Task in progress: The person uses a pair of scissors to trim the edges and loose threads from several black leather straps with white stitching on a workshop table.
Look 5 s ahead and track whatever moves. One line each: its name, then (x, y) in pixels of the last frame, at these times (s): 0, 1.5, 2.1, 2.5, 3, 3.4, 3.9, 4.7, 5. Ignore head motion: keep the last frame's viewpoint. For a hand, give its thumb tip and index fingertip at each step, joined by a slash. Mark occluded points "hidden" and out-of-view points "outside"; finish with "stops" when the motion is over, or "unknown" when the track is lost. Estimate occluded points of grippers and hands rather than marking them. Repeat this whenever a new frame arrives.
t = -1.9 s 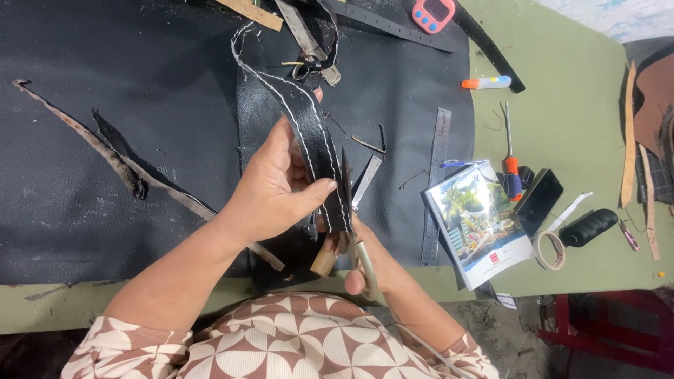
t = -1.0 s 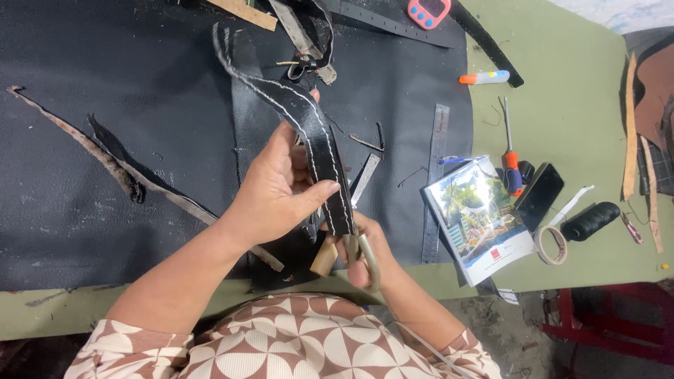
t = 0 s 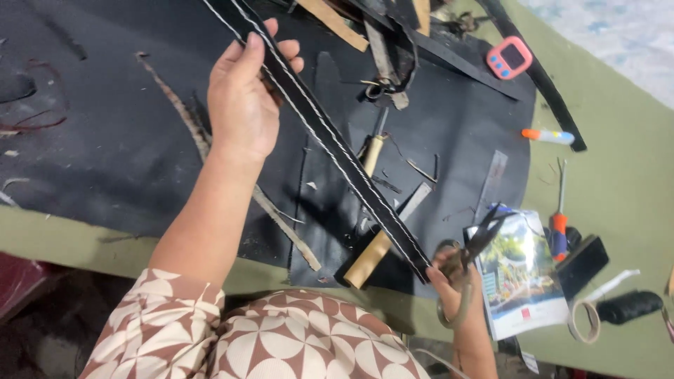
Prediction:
large metal scissors: (468, 253) (443, 243) (398, 242) (400, 241) (399, 245) (412, 247) (405, 246) (416, 226) (394, 226)
black leather strap with white stitching: (311, 116) (348, 189) (390, 180) (392, 187) (392, 198) (384, 202) (380, 204) (384, 145) (358, 151)
left hand: (254, 37)/(273, 25) (370, 134)/(376, 134) (398, 179)/(397, 188) (405, 188)/(403, 200) (408, 199)/(400, 208) (405, 202)/(398, 215) (397, 210)/(392, 223) (423, 205)/(407, 185) (396, 178)/(389, 152)
right hand: (430, 268)/(436, 260) (425, 289)/(425, 225) (395, 308)/(371, 224) (415, 304)/(371, 243) (405, 306)/(379, 261) (422, 331)/(382, 236) (428, 319)/(395, 263) (444, 289)/(386, 251) (405, 298)/(367, 244)

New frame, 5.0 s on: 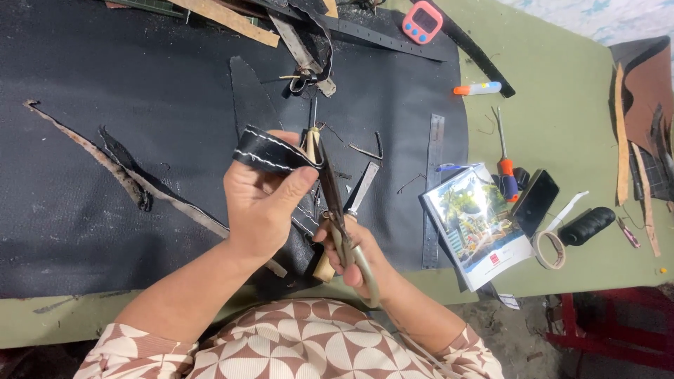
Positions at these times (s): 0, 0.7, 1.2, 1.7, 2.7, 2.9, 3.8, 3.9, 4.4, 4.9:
large metal scissors: (336, 216) (338, 224) (344, 225) (346, 227) (346, 222) (345, 222) (368, 211) (394, 202) (428, 197) (426, 196)
black leather strap with white stitching: (269, 153) (265, 176) (265, 160) (266, 160) (272, 153) (274, 154) (221, 136) (207, 124) (187, 108) (177, 120)
left hand: (314, 170)/(302, 146) (320, 173)/(300, 179) (321, 173)/(305, 167) (319, 182)/(301, 174) (316, 174)/(308, 148) (318, 173)/(311, 149) (106, 87)/(151, 49) (54, 77)/(97, 36) (2, 61)/(40, 19) (27, 68)/(33, 24)
right hand: (357, 283)/(318, 239) (358, 300)/(306, 217) (357, 243)/(329, 223) (366, 278)/(339, 254) (374, 296)/(321, 224) (372, 289)/(327, 239) (373, 236)/(356, 243) (403, 230)/(376, 233) (438, 219)/(404, 219) (438, 218)/(400, 212)

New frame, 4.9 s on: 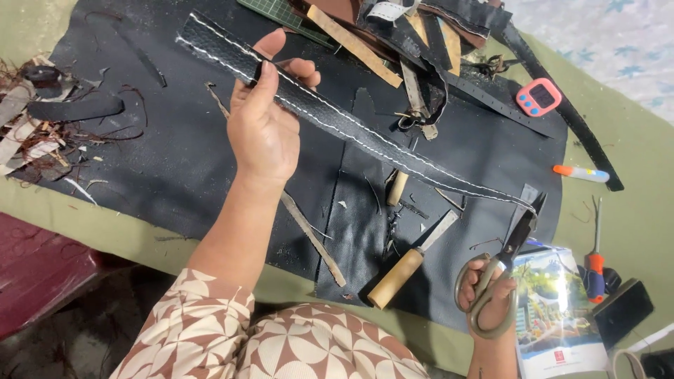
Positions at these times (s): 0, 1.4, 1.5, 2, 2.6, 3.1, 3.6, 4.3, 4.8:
large metal scissors: (505, 258) (472, 271) (465, 264) (432, 255) (425, 254) (427, 259) (435, 262) (455, 255) (514, 202)
black leather strap with white stitching: (337, 124) (284, 137) (281, 138) (341, 168) (348, 181) (347, 181) (347, 182) (352, 170) (355, 178)
right hand: (515, 284)/(471, 266) (464, 302)/(449, 257) (466, 302)/(440, 257) (446, 303)/(404, 241) (440, 319)/(402, 262) (435, 320)/(409, 275) (452, 329)/(412, 254) (444, 294)/(428, 252) (457, 206)/(467, 198)

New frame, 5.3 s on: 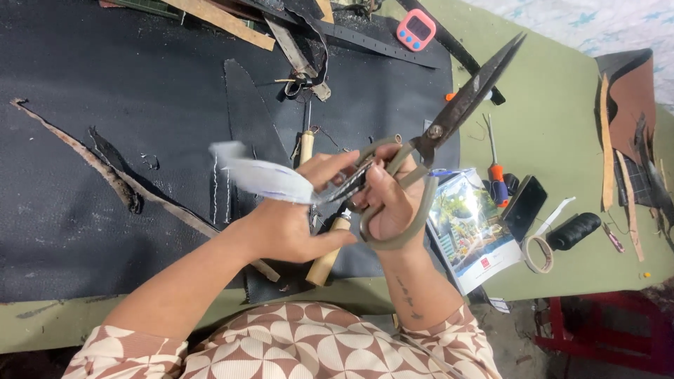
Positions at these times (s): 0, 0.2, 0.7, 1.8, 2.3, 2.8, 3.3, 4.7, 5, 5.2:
large metal scissors: (430, 140) (405, 153) (333, 239) (332, 232) (339, 232) (368, 218) (368, 204) stops
black leather strap with white stitching: (269, 181) (253, 230) (84, 244) (137, 226) (124, 211) (69, 181) (5, 191) stops
long ragged grey-brown leather trimmings: (137, 189) (137, 189) (137, 189) (137, 189) (137, 189) (137, 189) (137, 189) hidden hidden (79, 104)
left hand: (354, 234)/(354, 155) (333, 207)/(339, 184) (274, 180)/(268, 168) (302, 185)/(297, 193) (298, 193)/(300, 194) (183, 103)/(200, 119) (254, 283)/(249, 253) unknown
right hand: (373, 169)/(379, 157) (352, 182)/(354, 170) (324, 311)/(296, 235) (351, 303)/(307, 245) (353, 297)/(329, 265) (365, 242)/(378, 220) (340, 237)/(352, 219) (343, 229)/(352, 220) stops

